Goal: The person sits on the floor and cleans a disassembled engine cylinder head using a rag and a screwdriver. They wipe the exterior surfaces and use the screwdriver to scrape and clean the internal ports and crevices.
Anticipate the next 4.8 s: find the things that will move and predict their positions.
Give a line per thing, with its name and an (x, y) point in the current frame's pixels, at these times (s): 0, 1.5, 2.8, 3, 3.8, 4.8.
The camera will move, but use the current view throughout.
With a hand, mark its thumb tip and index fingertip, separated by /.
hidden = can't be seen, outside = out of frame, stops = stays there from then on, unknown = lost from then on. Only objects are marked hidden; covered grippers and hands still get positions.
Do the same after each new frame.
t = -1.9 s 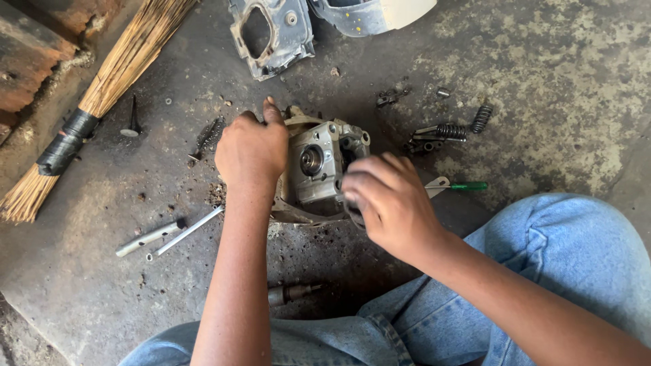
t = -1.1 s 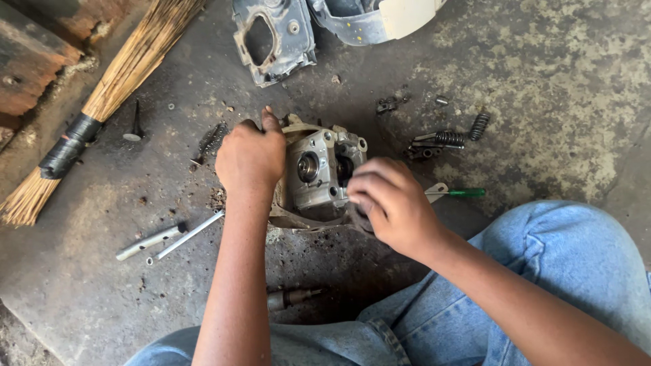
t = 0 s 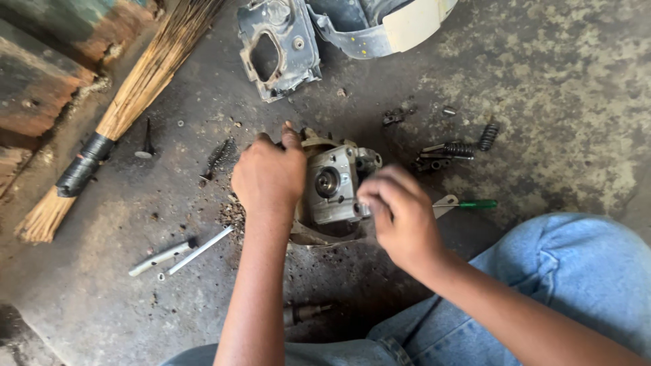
metal engine cylinder head: (330, 191) (324, 193) (316, 192) (320, 190) (336, 194) (334, 190)
dark gray rag: (370, 222) (359, 228) (396, 241) (402, 241) (379, 244) (373, 242)
left hand: (288, 124)/(267, 147) (276, 127)/(263, 154) (264, 130)/(263, 158) (265, 129)/(262, 159) (293, 126)/(280, 152) (290, 124)/(279, 152)
right hand: (366, 196)/(364, 195) (353, 217)/(351, 213) (388, 200)/(379, 182) (389, 196)/(383, 187) (364, 214)/(372, 210) (361, 221)/(361, 212)

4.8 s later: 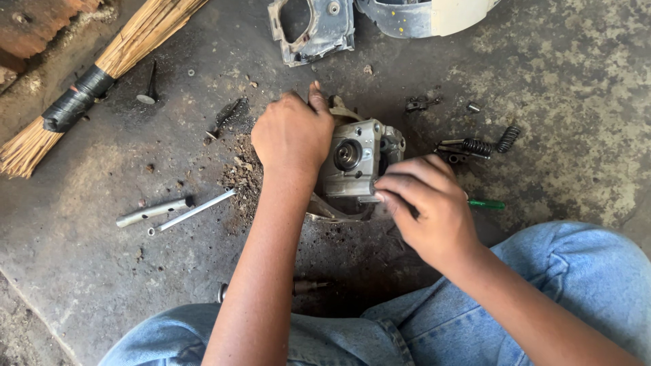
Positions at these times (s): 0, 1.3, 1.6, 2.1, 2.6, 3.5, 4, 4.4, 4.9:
dark gray rag: (387, 218) (381, 214) (382, 216) (392, 220) (371, 205) (391, 216) (413, 225) stops
green-handled screwdriver: (476, 203) (476, 203) (476, 203) (476, 203) (476, 203) (476, 203) (480, 204) (473, 166) (430, 196)
right hand: (377, 195)/(380, 186) (385, 199)/(382, 191) (382, 200)/(386, 190) (382, 193)/(388, 185) (373, 210)/(366, 188) (380, 190)/(389, 184) (490, 227)/(498, 208) (468, 179)/(462, 165) (421, 201)/(405, 185)

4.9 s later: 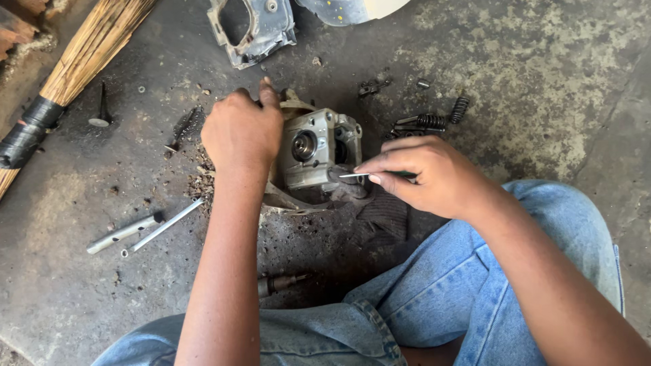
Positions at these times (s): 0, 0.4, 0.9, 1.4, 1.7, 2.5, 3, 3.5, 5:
metal engine cylinder head: (307, 156) (308, 156) (308, 156) (309, 157) (309, 158) (306, 151) (311, 167) (303, 160) (293, 155)
dark gray rag: (375, 208) (375, 208) (375, 208) (375, 208) (375, 208) (340, 183) (345, 191) (350, 198) (333, 207)
green-handled screwdriver: (374, 175) (392, 168) (381, 174) (385, 177) (378, 174) hidden hidden hidden hidden
left hand: (268, 82)/(249, 120) (270, 84)/(252, 115) (270, 88)/(256, 122) (271, 86)/(255, 115) (270, 87)/(254, 116) (252, 77)/(248, 112) (285, 76)/(238, 75) (306, 77)/(258, 86) (272, 161)/(245, 136)
right hand: (374, 182)/(357, 169) (382, 177)/(385, 173) (375, 184)/(379, 179) (382, 184)/(384, 179) (375, 180)/(378, 176) (354, 168)/(349, 166) (344, 186)/(345, 183) (338, 193)/(341, 191) (351, 204)/(344, 198)

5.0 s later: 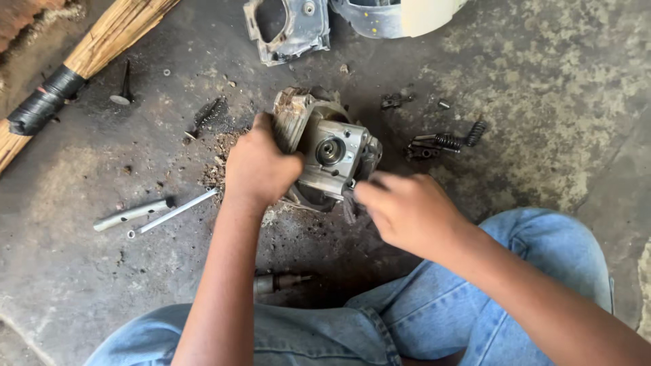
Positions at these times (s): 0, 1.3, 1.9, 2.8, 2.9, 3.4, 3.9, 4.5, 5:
metal engine cylinder head: (319, 153) (319, 143) (319, 145) (331, 145) (332, 145) (328, 144) (331, 154) stops
dark gray rag: (351, 206) (359, 195) (385, 227) (376, 225) (377, 225) (380, 224) (385, 224) (396, 224) (395, 231)
silver ring wrench: (175, 211) (175, 211) (175, 211) (175, 211) (175, 211) (175, 211) (175, 211) (218, 193) (254, 178)
left hand: (297, 156)/(271, 129) (292, 147)/(254, 115) (293, 145)/(261, 117) (306, 146)/(279, 107) (306, 146)/(279, 106) (315, 148)/(281, 108) (192, 183)/(170, 173) (175, 178)/(169, 179) (245, 182)/(240, 186)
right hand: (373, 206)/(367, 200) (363, 183)/(360, 179) (359, 183)/(359, 177) (358, 202)/(369, 194) (360, 201)/(367, 195) (362, 199)/(367, 188) (371, 203)/(376, 196) (377, 203)/(381, 195) (373, 211)/(379, 202)

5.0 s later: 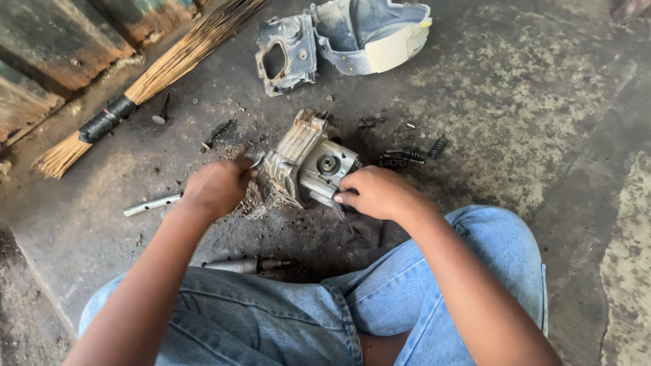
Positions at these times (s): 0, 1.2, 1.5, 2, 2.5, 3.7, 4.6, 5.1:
metal engine cylinder head: (309, 161) (311, 166) (311, 166) (288, 167) stops
dark gray rag: (356, 222) (364, 217) (364, 220) (406, 202) (327, 211) (335, 215) (378, 160) (380, 158)
silver ring wrench: (252, 166) (242, 194) (244, 190) (246, 133) (286, 171) (290, 157) (353, 144) (358, 143)
left hand: (247, 174)/(244, 180) (309, 176)/(268, 159) (307, 176)/(266, 157) (263, 145)/(242, 113) (279, 144)/(281, 107) (302, 116)/(317, 107) (322, 172)/(321, 184) (325, 173)/(329, 187)
right hand: (337, 200)/(345, 197) (390, 205)/(406, 184) (338, 205)/(345, 203) (393, 138)/(390, 136) (325, 161)/(316, 158) (316, 192)/(314, 190) (425, 105)/(416, 109) (428, 111)/(411, 107)

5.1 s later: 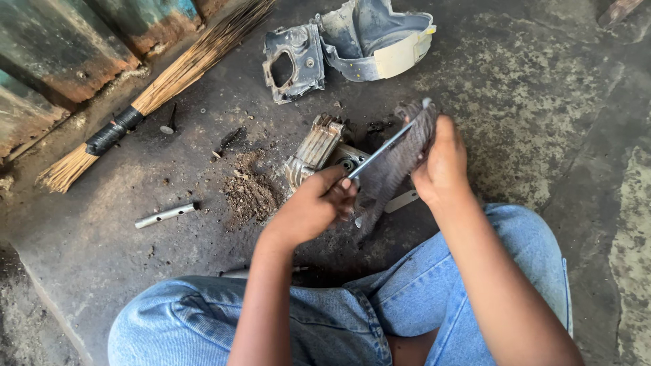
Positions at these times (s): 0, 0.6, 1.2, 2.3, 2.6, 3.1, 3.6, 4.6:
metal engine cylinder head: (323, 153) (323, 153) (323, 153) (323, 153) (323, 153) (329, 173) stops
dark gray rag: (395, 165) (353, 193) (365, 188) (334, 208) (330, 249) (332, 237) (332, 237) (352, 232)
green-handled screwdriver: (431, 195) (431, 195) (431, 195) (431, 195) (431, 195) (426, 192) (407, 172) (422, 186)
silver ring wrench: (381, 150) (289, 103) (260, 118) hidden hidden hidden hidden hidden
left hand: (348, 182)/(351, 196) (323, 146)/(339, 146) (306, 142)/(322, 143) (500, 194)/(521, 176) (314, 166)/(285, 126) (320, 187)/(287, 161) (318, 207)/(274, 162) (325, 249)/(320, 242)
right hand: (440, 118)/(424, 115) (341, 169)/(337, 163) (376, 155)/(367, 154) (337, 205)/(340, 191) (349, 252)/(327, 233) (435, 204)/(446, 191) (413, 180)/(415, 181) (429, 192)/(426, 185)

